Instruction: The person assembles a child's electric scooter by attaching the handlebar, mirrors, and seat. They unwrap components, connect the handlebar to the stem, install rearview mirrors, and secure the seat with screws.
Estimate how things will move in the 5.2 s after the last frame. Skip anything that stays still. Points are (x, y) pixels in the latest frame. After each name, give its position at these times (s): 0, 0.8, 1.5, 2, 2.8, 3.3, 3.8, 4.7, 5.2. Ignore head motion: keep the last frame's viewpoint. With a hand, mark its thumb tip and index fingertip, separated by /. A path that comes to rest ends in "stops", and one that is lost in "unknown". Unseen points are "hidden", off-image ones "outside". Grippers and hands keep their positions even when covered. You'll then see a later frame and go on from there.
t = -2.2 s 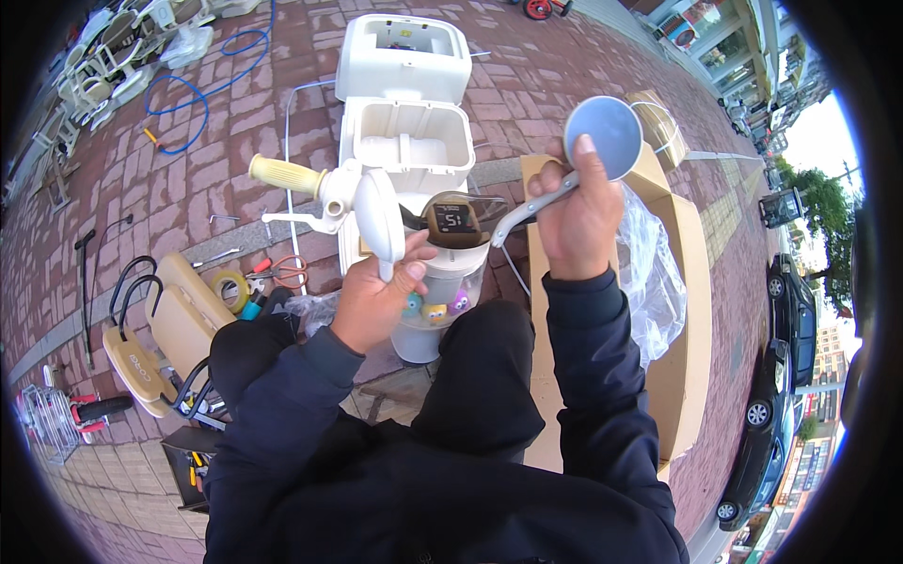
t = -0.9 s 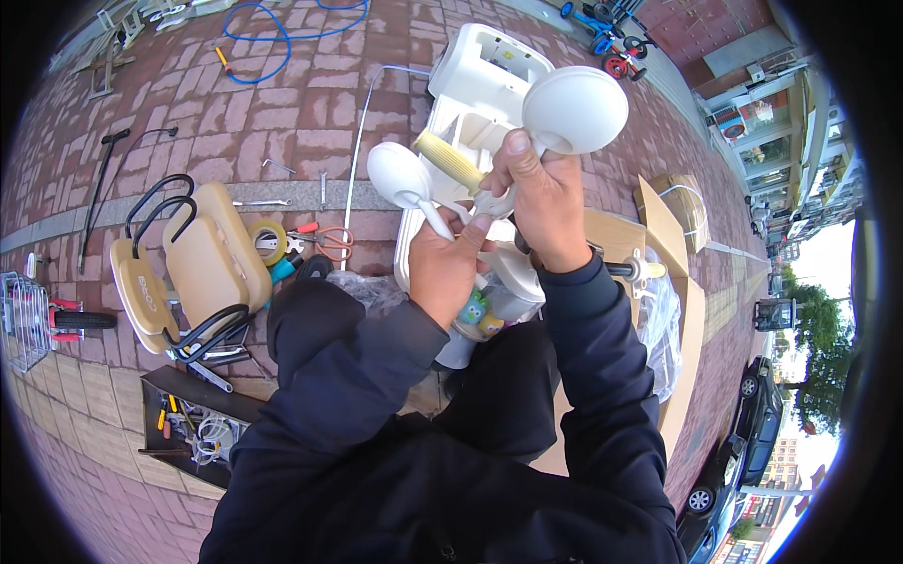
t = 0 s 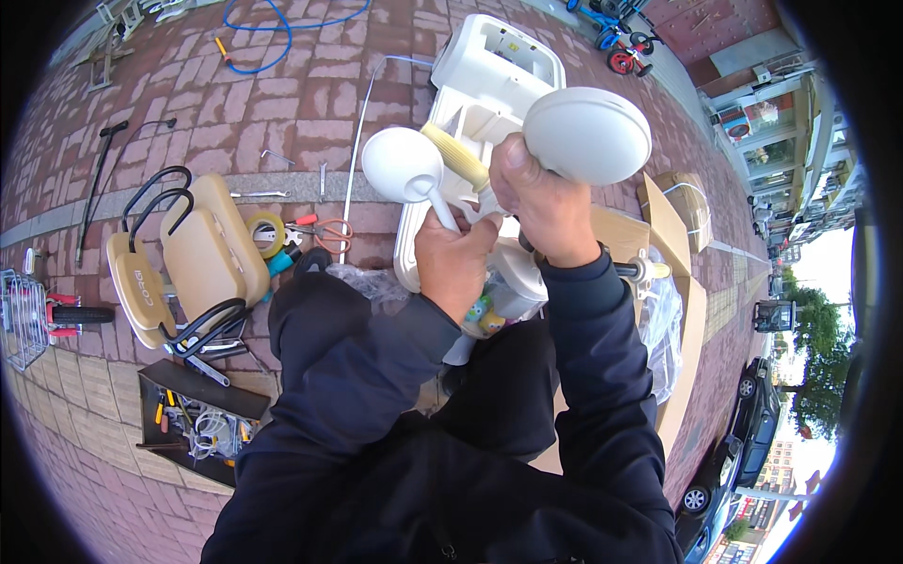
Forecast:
round white rearview mirror: (583, 138) (550, 133) stops
round white rearview mirror: (405, 168) (384, 210) (709, 314) (723, 281) (717, 286) stops
large open cardboard box with plastic wrap: (656, 324) (656, 324) (656, 324) (656, 324) (656, 324) (656, 324) (638, 383) (656, 380) (656, 380)
left hand: (492, 216)/(476, 218) (459, 240)/(473, 244) (589, 338)/(591, 312) (626, 301)/(638, 245) (624, 301)/(633, 246) (529, 277)/(525, 273) (482, 235)/(478, 223) (509, 241)/(504, 225) (447, 197)/(428, 188)
right hand: (503, 134)/(499, 159) (541, 195)/(544, 172) (689, 296)/(674, 304) (708, 262)/(697, 276) (693, 277)/(689, 271) (640, 299)/(638, 293) (596, 391)/(611, 402) (514, 312)/(534, 276) (521, 231)/(536, 226)

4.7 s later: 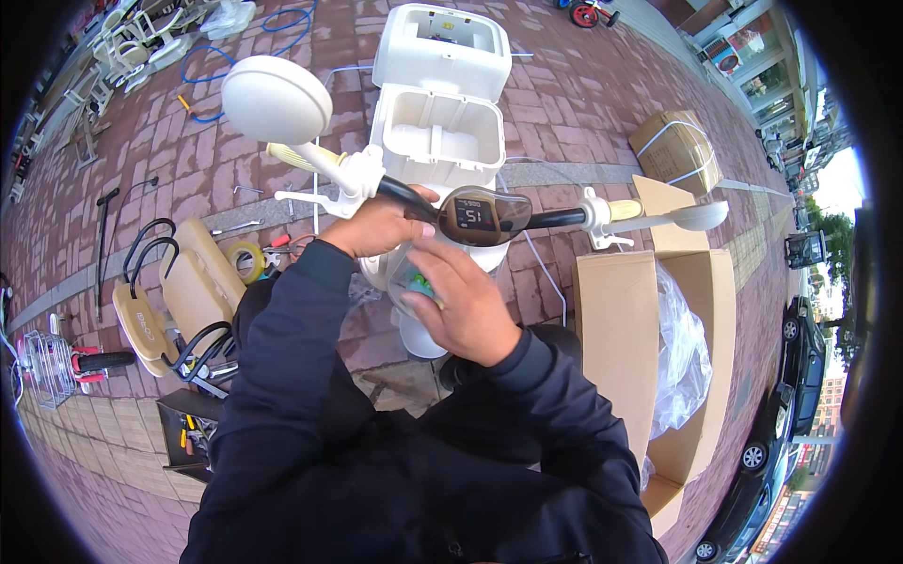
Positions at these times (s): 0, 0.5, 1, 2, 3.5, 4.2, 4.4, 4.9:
white child's electric scooter: (437, 166) (427, 174) (509, 166) (488, 205) (460, 235) stops
beige CORGI seat with black armrests: (176, 296) (176, 296) (176, 296) (176, 296) (182, 298) (152, 172) (278, 117) (405, 200)
left hand: (426, 217)/(425, 202) (354, 190)/(340, 186) (400, 203)/(384, 195) (485, 251)/(477, 238) (160, 330)/(162, 346) (77, 244)/(82, 252) (139, 145)/(142, 154) (326, 162)/(324, 169)
right hand: (421, 291)/(428, 248) (429, 203)/(445, 194) (626, 200)/(637, 195) (655, 279)/(646, 290) (583, 336)/(570, 335) (383, 321)/(392, 279) (411, 238)/(403, 206) (455, 234)/(453, 218)

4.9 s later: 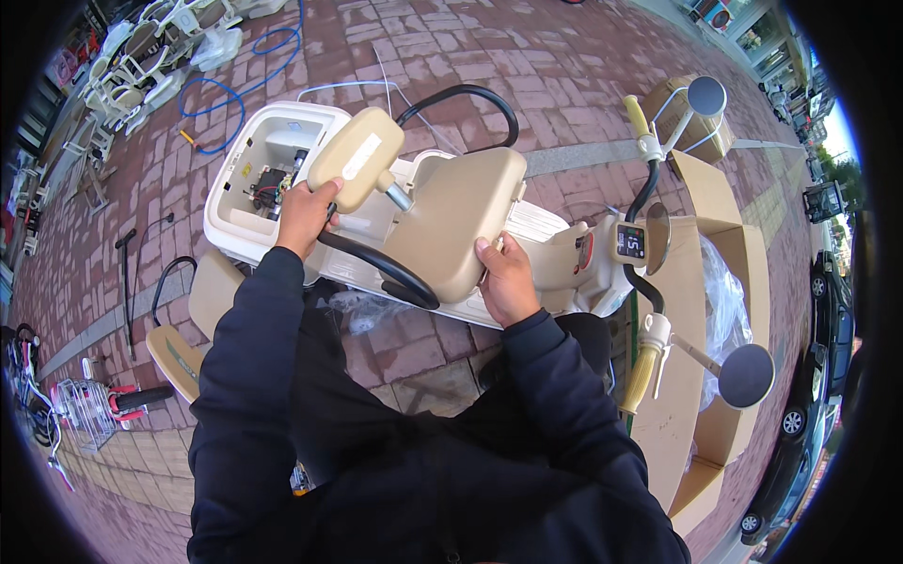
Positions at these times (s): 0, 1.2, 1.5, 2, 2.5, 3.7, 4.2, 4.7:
beige CORGI seat with black armrests: (423, 209) (428, 200) (440, 190) (436, 185) (432, 189) (389, 206) stops
thin metal hinge rod: hidden hidden hidden hidden hidden (415, 213) (432, 220) (443, 219)
left hand: (337, 183)/(337, 189) (452, 242)/(424, 243) (458, 238)/(453, 234) (444, 238)/(439, 237) (433, 244)/(429, 240) (384, 245)/(378, 244) (402, 255)/(400, 250) (417, 254)/(415, 250)
right hand: (478, 239)/(474, 222) (478, 195)/(476, 209) (477, 194)/(476, 206) (470, 195)/(472, 207) (460, 198)/(459, 209) (429, 218)/(425, 207) (440, 205)/(442, 213) (452, 203)/(458, 207)

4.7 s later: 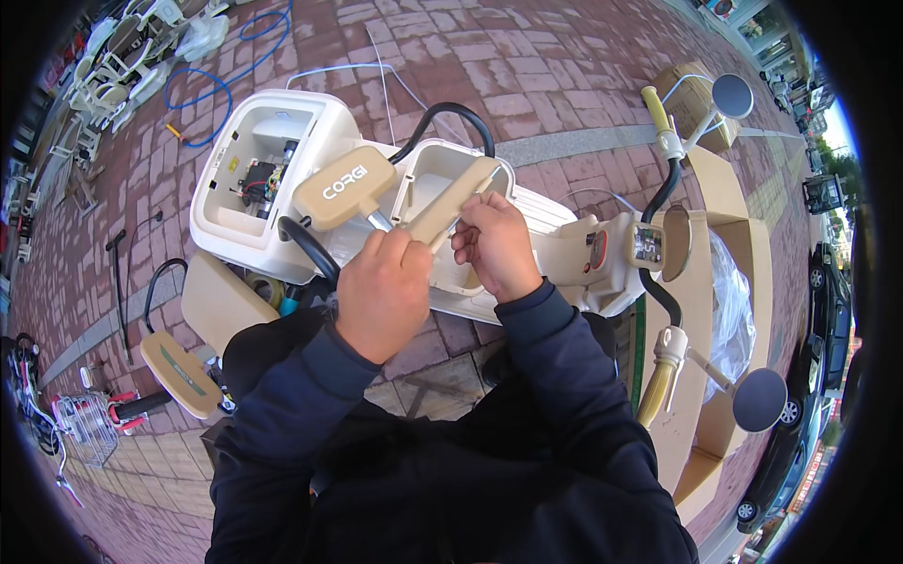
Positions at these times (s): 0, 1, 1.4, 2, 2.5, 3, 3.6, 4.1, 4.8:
beige CORGI seat with black armrests: (395, 206) (396, 204) (394, 204) (395, 204) (394, 205) (395, 205) (391, 205) (392, 190) (392, 180)
thin metal hinge rod: (451, 226) (453, 224) (451, 224) (452, 224) (453, 224) (455, 219) (441, 203) (425, 184) hidden
left hand: (423, 265)/(421, 261) (423, 264)/(421, 260) (424, 265)/(421, 259) (424, 266)/(422, 257) (425, 267)/(422, 257) (420, 269)/(418, 260) (402, 287)/(394, 273) (404, 215)/(410, 210) (457, 242)/(450, 239)
right hand: (460, 204)/(466, 208) (459, 204)/(460, 213) (460, 206)/(460, 212) (463, 197)/(462, 209) (462, 206)/(461, 211) (470, 211)/(465, 213) (446, 235)/(431, 219) (462, 216)/(449, 203) (455, 231)/(461, 234)

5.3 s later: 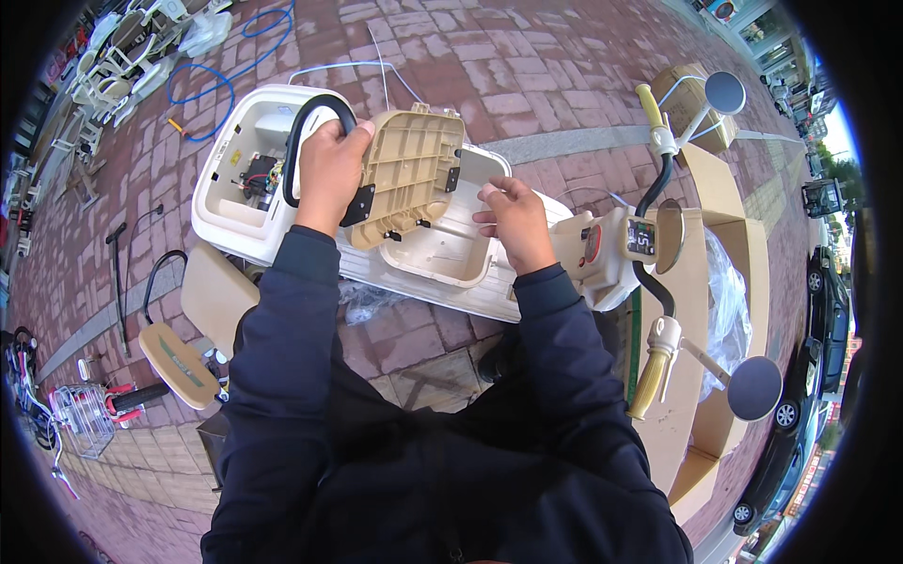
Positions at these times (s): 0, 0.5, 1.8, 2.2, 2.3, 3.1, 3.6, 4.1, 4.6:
beige CORGI seat with black armrests: (395, 172) (383, 203) (423, 196) stops
left hand: (369, 130)/(366, 133) (274, 245)/(285, 218) (454, 236)/(455, 233) (451, 237)/(454, 235) (451, 238)/(454, 234) (467, 251)/(476, 245) stops
right hand: (486, 187)/(488, 183) (483, 199)/(503, 151) (498, 252)/(501, 242) (495, 255)/(501, 245) (495, 256)/(498, 247) (489, 261)/(496, 252) (491, 259)/(492, 247) (490, 258)/(494, 252) (494, 258)/(497, 254)

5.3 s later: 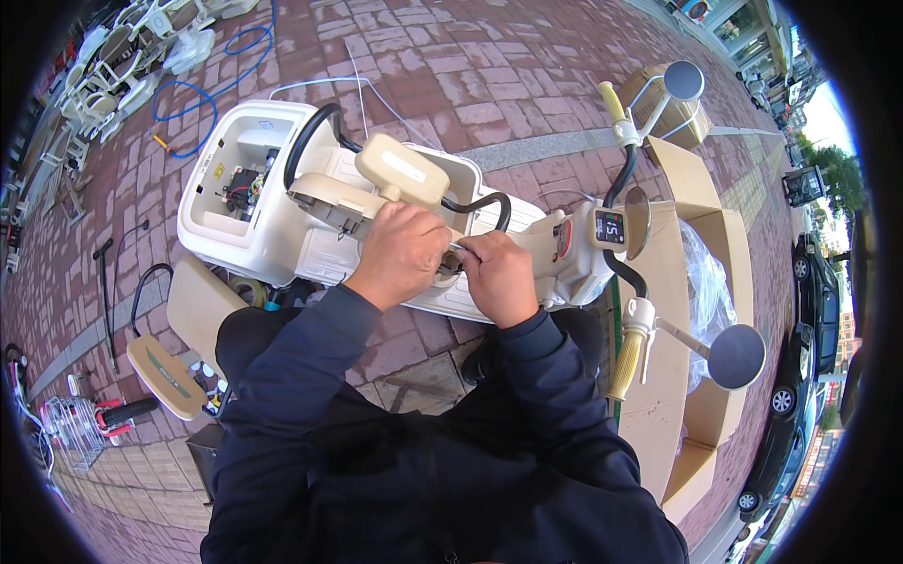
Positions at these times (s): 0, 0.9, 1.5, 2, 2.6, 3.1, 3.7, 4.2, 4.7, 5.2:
beige CORGI seat with black armrests: (395, 197) (395, 200) (391, 199) (391, 199) (391, 198) (390, 202) (392, 205) (394, 208) (373, 209) (374, 211)
left hand: (439, 248)/(446, 240) (440, 249)/(446, 244) (441, 249)/(445, 245) (441, 250)/(446, 246) (440, 251)/(446, 247) (443, 251)/(447, 245) (413, 246)/(418, 239) (376, 221)/(383, 216) stops
right hand: (464, 253)/(463, 245) (465, 256)/(464, 247) (465, 258)/(464, 250) (465, 257)/(465, 251) (466, 256)/(466, 251) (469, 259)/(470, 255) (457, 254)/(458, 247) (488, 239)/(485, 239) outside (534, 201)/(524, 208)

